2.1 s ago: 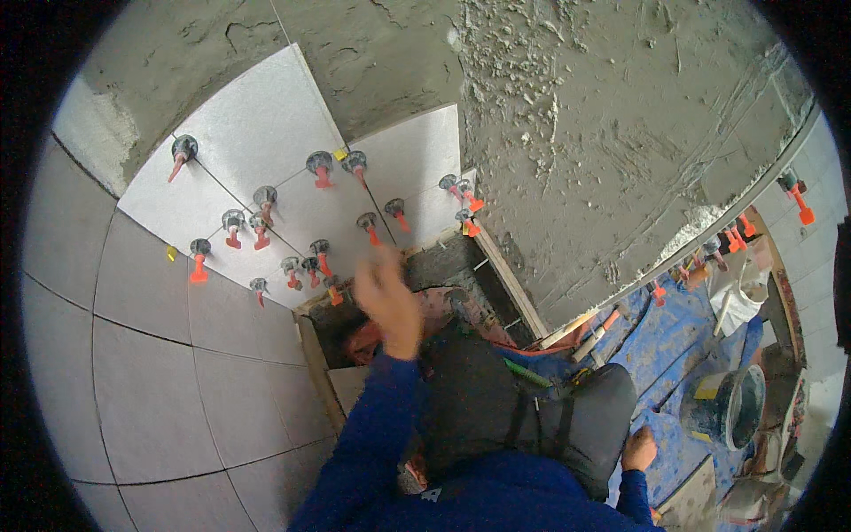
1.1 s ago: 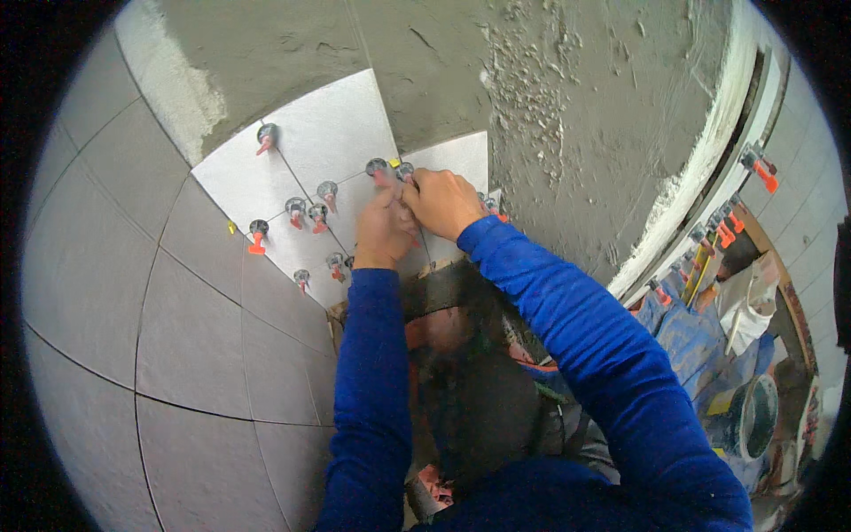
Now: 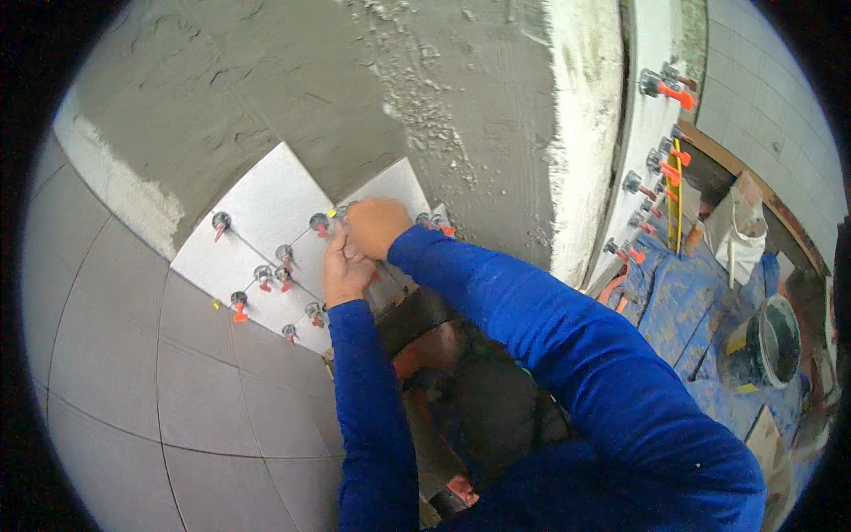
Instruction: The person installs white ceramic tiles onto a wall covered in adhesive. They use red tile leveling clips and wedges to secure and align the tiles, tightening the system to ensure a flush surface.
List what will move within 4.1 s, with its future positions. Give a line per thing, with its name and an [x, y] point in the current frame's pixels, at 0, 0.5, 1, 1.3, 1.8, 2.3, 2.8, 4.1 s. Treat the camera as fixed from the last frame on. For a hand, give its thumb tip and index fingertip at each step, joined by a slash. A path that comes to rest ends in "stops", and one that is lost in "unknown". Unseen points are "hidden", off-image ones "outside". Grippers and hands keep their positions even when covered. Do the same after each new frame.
left hand: [337, 221]/[350, 217] [342, 230]/[357, 230] [345, 228]/[360, 230] [350, 218]/[362, 219] [346, 217]/[357, 224] [346, 216]/[358, 232] stops

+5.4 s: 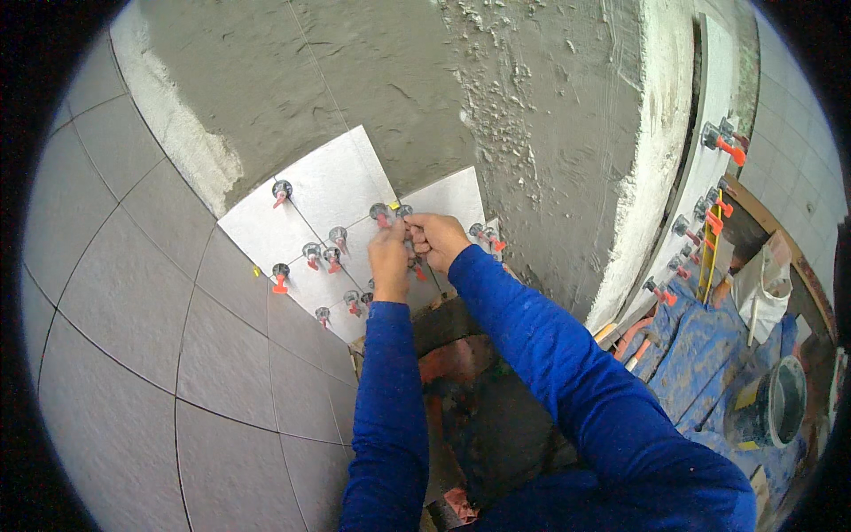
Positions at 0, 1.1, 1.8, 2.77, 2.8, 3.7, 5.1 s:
tile leveling clip with red handle and gray round base: [404, 214] [405, 214] [403, 213] [404, 214] [403, 215] [413, 224] [573, 338]
left hand: [398, 221]/[409, 229] [400, 221]/[409, 227] [397, 220]/[408, 229] [399, 223]/[409, 231] [399, 223]/[409, 231] [402, 229]/[410, 232] [566, 338]/[571, 314]
right hand: [407, 212]/[410, 223] [405, 215]/[406, 224] [404, 215]/[406, 223] [403, 221]/[410, 228] [402, 220]/[410, 228] [417, 230]/[421, 236] [579, 361]/[584, 347]

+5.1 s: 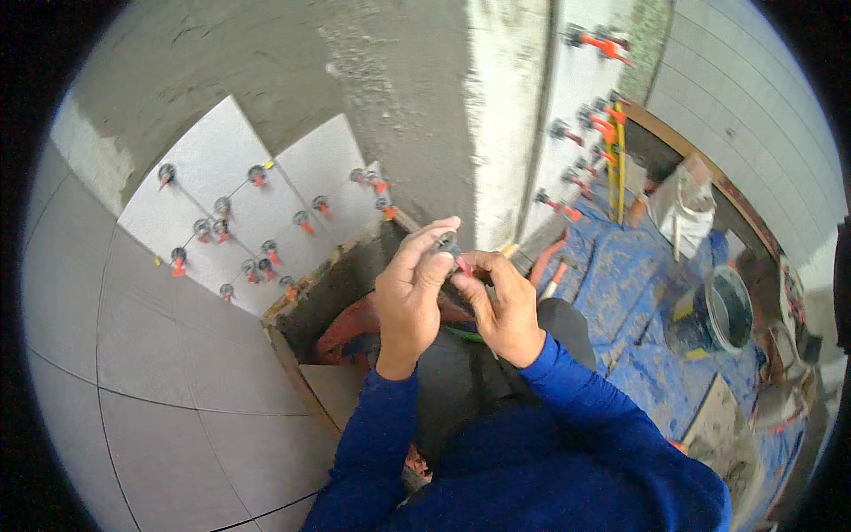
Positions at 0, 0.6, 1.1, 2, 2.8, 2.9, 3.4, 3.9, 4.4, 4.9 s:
tile leveling clip with red handle and gray round base: [451, 250] [620, 292] [607, 281] [567, 273] [467, 258] [404, 253] [308, 184] [296, 179] [289, 178] [285, 176]
left hand: [441, 250]/[445, 227] [613, 292]/[612, 266] [589, 266]/[589, 245] [545, 279]/[552, 253] [450, 266]/[447, 244] [393, 260]/[391, 244] [283, 191]/[283, 198] [290, 189]/[287, 197] [291, 188]/[287, 198] [288, 195]/[285, 199]
right hand: [462, 273]/[467, 259] [633, 298]/[591, 313] [611, 288]/[586, 298] [563, 284]/[574, 283] [484, 272]/[490, 266] [428, 266]/[435, 259] [318, 186]/[329, 188] [307, 179]/[318, 184] [294, 186]/[307, 188] [289, 184]/[298, 189]

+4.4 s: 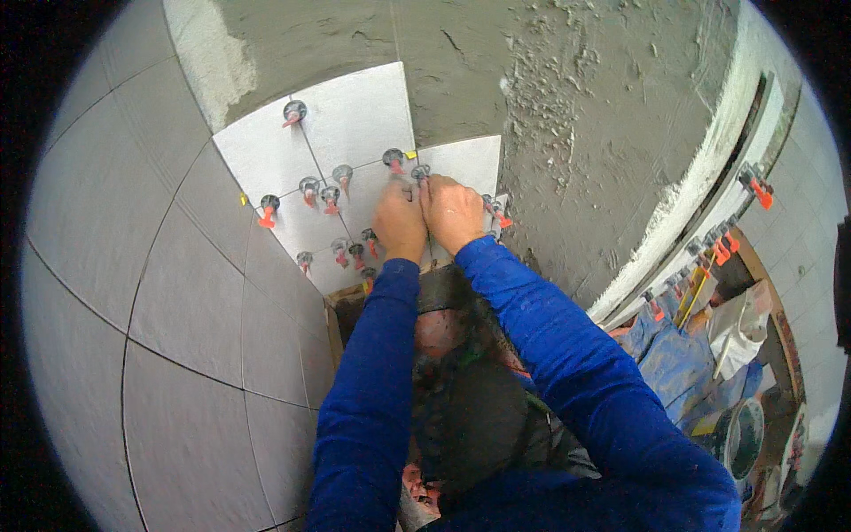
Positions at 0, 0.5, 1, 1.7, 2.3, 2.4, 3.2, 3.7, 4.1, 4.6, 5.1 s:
left hand: [416, 185]/[406, 192] [410, 191]/[404, 193] [413, 194]/[402, 192] [415, 188]/[402, 186] [419, 381]/[417, 377] [409, 413]/[410, 413] [320, 453]/[337, 418] [473, 269]/[479, 271] [422, 324]/[444, 328] [379, 341]/[395, 345] [365, 342]/[382, 344]
right hand: [422, 186]/[433, 193] [417, 181]/[422, 189] [415, 176]/[409, 191] [417, 181]/[414, 193] [418, 193]/[412, 212] [429, 214]/[427, 232] [506, 257]/[511, 253] [412, 103]/[423, 95] [403, 102]/[410, 96] [414, 121]/[418, 121] [415, 122]/[418, 124]

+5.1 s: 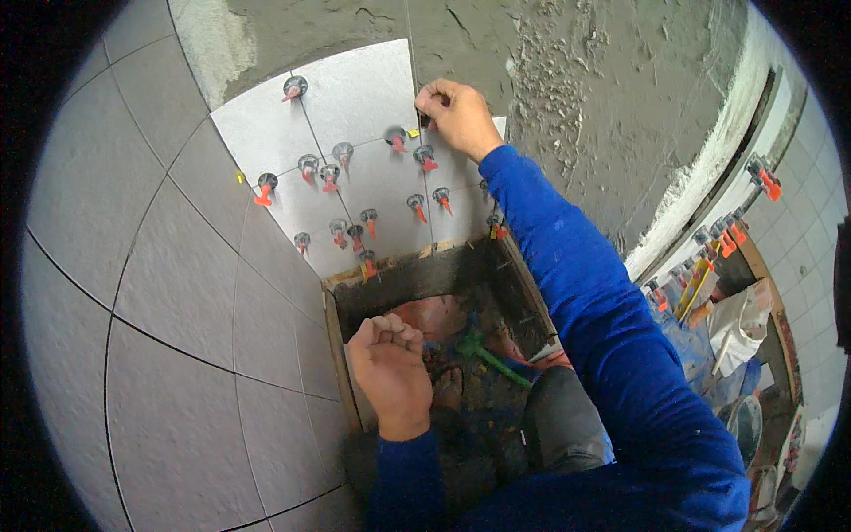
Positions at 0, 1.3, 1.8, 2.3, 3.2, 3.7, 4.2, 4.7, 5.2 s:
left hand: [363, 324]/[381, 327] [356, 327]/[372, 328] [359, 327]/[372, 329] [356, 328]/[370, 330] [358, 327]/[372, 328] [369, 305]/[385, 309] [401, 161]/[418, 168] [400, 150]/[420, 148] [402, 155]/[416, 159]
right hand: [419, 101]/[422, 103] [423, 150]/[424, 122] [420, 147]/[421, 134] [425, 176]/[438, 178] [403, 187]/[412, 174] [414, 181]/[412, 178] [413, 160]/[410, 173] [401, 159]/[397, 163] [412, 158]/[413, 168]

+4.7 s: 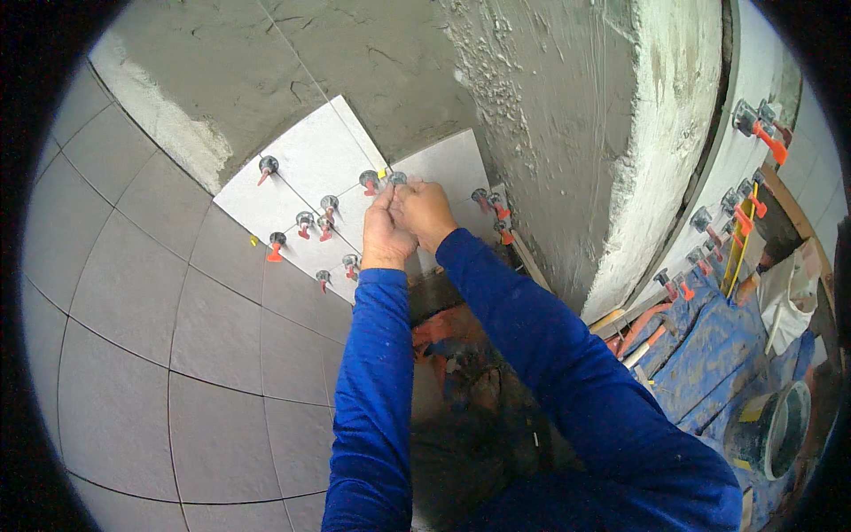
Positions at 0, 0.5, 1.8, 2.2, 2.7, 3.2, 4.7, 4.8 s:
right hand: [396, 187]/[395, 191] [400, 188]/[401, 198] [401, 188]/[407, 199] [401, 187]/[411, 193] [399, 187]/[412, 191] [399, 189]/[410, 197] [439, 170]/[482, 136] [435, 171]/[482, 135]

